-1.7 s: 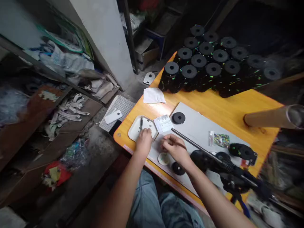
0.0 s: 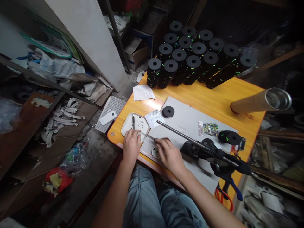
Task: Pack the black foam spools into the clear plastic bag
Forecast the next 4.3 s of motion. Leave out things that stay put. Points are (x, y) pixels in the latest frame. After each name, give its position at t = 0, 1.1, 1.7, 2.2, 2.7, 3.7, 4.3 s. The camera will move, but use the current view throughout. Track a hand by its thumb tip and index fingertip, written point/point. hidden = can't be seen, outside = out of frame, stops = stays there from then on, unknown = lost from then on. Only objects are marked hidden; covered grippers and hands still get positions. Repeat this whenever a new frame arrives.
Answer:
left hand: (139, 135)/(141, 132) (135, 128)/(137, 128) (153, 156)/(155, 158) (137, 128)/(139, 126) (139, 122)/(140, 123) (133, 128)/(135, 126) (144, 141)/(143, 139)
right hand: (160, 146)/(155, 142) (159, 150)/(158, 150) (145, 130)/(146, 129) (146, 125)/(147, 125) (143, 124)/(143, 124) (145, 128)/(146, 129) (153, 145)/(152, 147)

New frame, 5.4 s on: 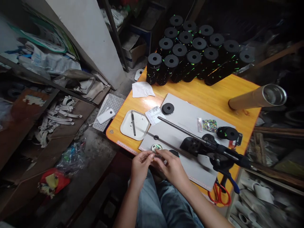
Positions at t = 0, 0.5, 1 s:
left hand: (155, 155)/(154, 153) (156, 154)/(157, 148) (158, 157)/(154, 144)
right hand: (157, 158)/(153, 152) (163, 180)/(165, 189) (164, 159)/(166, 155)

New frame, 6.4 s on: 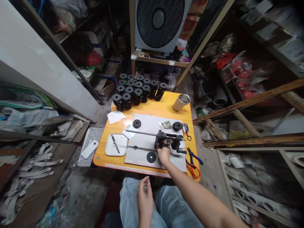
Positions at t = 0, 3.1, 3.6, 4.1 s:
left hand: (149, 180)/(148, 178) (150, 164)/(149, 161) (149, 164)/(149, 160) (150, 159)/(150, 156)

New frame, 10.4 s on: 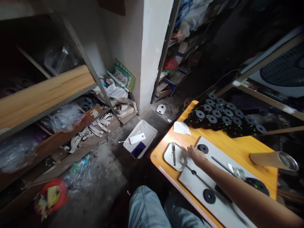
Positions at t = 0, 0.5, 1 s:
small white labelled packet: (184, 156) (180, 153) (169, 153)
right hand: (195, 154)/(188, 151) (185, 150)/(183, 152) (172, 150)/(173, 151)

